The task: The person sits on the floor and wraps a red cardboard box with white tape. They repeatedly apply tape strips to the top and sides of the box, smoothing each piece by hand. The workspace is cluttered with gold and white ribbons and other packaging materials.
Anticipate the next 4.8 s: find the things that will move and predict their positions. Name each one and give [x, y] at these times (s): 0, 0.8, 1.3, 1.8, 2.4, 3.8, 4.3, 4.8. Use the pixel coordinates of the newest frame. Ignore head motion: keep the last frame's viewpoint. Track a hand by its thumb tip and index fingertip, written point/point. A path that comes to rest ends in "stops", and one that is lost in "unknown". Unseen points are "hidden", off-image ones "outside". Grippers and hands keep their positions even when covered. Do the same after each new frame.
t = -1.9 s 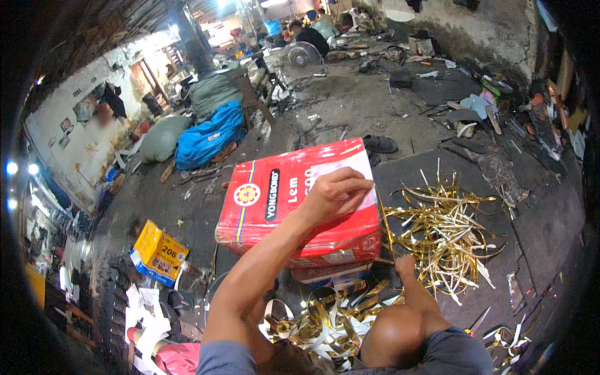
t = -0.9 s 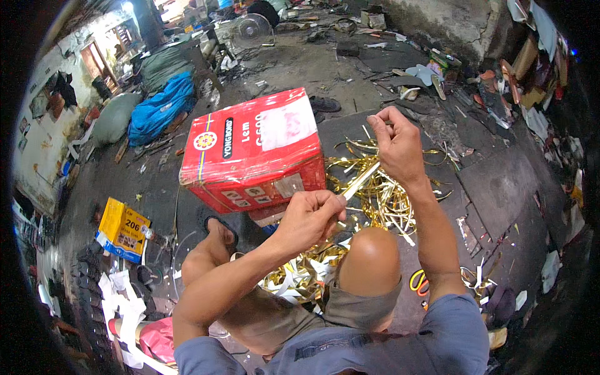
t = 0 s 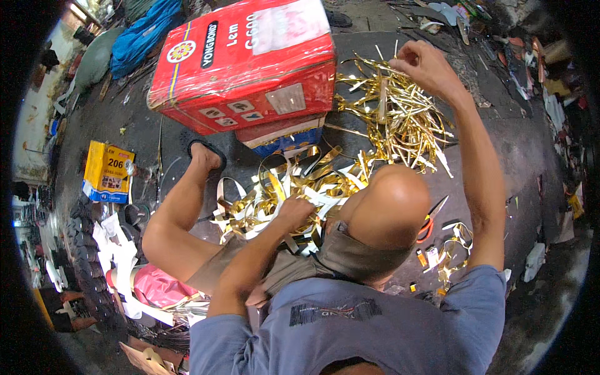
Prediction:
gold strip with white backing: hidden [333, 131] [270, 124] [379, 92] [209, 86] [214, 58] [218, 54] [217, 51]
left hand: [307, 216]/[310, 212] [310, 188]/[305, 186] [291, 170]/[231, 105] [302, 233]/[301, 218] [107, 86]/[127, 74] [309, 34]/[306, 23] [304, 39]/[303, 35] [308, 37]/[307, 36]
right hand: [392, 62]/[406, 59] [329, 64]/[320, 64] [267, 45]/[268, 66] unknown

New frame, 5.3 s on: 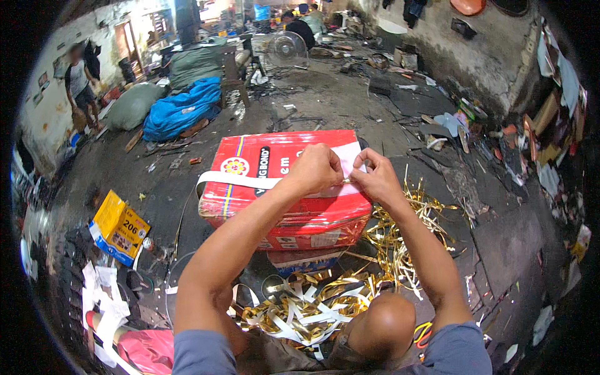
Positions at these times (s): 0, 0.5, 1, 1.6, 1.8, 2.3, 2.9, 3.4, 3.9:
gold strip with white backing: [265, 183] [274, 185] [281, 182] [278, 188] [277, 189] [351, 178] [347, 207] [347, 211] [351, 214]
left hand: [339, 177]/[336, 176] [354, 178]/[352, 179] [362, 172]/[360, 172] [356, 175]/[356, 176] [354, 175]/[355, 175] [357, 173]/[357, 173] [351, 175]/[353, 174] [349, 175]/[352, 173] [357, 187]/[363, 172]
right hand: [352, 175]/[359, 164] [363, 171]/[365, 182] [387, 163]/[373, 181] [361, 161]/[359, 173] [358, 172]/[356, 183] [353, 202]/[351, 208] [349, 233]/[348, 236] [350, 245]/[351, 245] [362, 248]/[364, 252]

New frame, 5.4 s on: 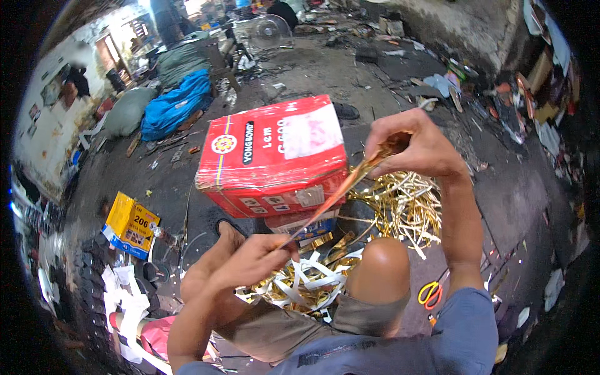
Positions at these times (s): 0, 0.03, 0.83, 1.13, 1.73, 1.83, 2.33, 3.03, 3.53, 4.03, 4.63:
gold strip with white backing: [339, 194] [340, 194] [352, 187] [383, 168] [271, 165] [244, 152] [233, 152] [247, 150] [249, 150] [252, 152] [257, 150]
left hand: [286, 254]/[290, 255] [292, 257]/[298, 260] [316, 234]/[308, 235] [322, 324]/[324, 312] [243, 183]/[248, 187] [216, 170]/[218, 176] [290, 133]/[286, 106] [319, 139]/[318, 136] [319, 134]/[316, 135] [329, 130]/[327, 129] [336, 126]/[333, 129]
right hand: [371, 177]/[365, 157] [377, 171]/[371, 153] [389, 139]/[393, 142] [417, 153]/[423, 146] [317, 138]/[321, 144] [316, 120]/[321, 128] [323, 136]/[323, 127] [332, 138]/[332, 131] [333, 130]/[336, 126] [336, 120]/[345, 131] [352, 115]/[348, 132]

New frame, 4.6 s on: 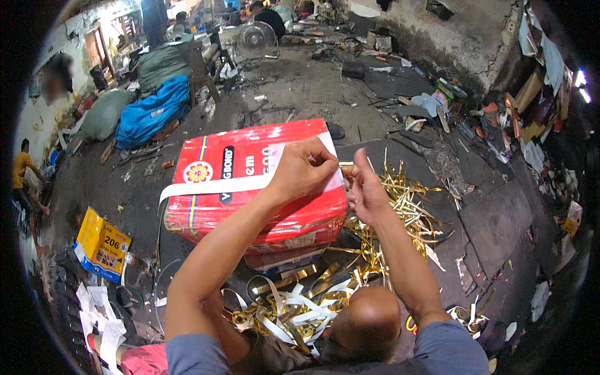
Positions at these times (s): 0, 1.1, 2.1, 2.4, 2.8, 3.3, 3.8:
gold strip with white backing: [239, 185] [242, 186] [321, 196] [321, 204] [322, 205] [349, 238] hidden
left hand: [333, 162]/[330, 165] [325, 164]/[324, 165] [321, 167]/[323, 166] [317, 168]/[320, 166] [318, 173]/[329, 166] [343, 257]/[342, 249] [292, 280]/[287, 278]
right hand: [352, 148]/[346, 168] [332, 179]/[330, 189] [328, 225]/[329, 229] [332, 238]/[333, 242] [341, 236]/[340, 239] [355, 231]/[354, 232] [423, 214]/[422, 214]

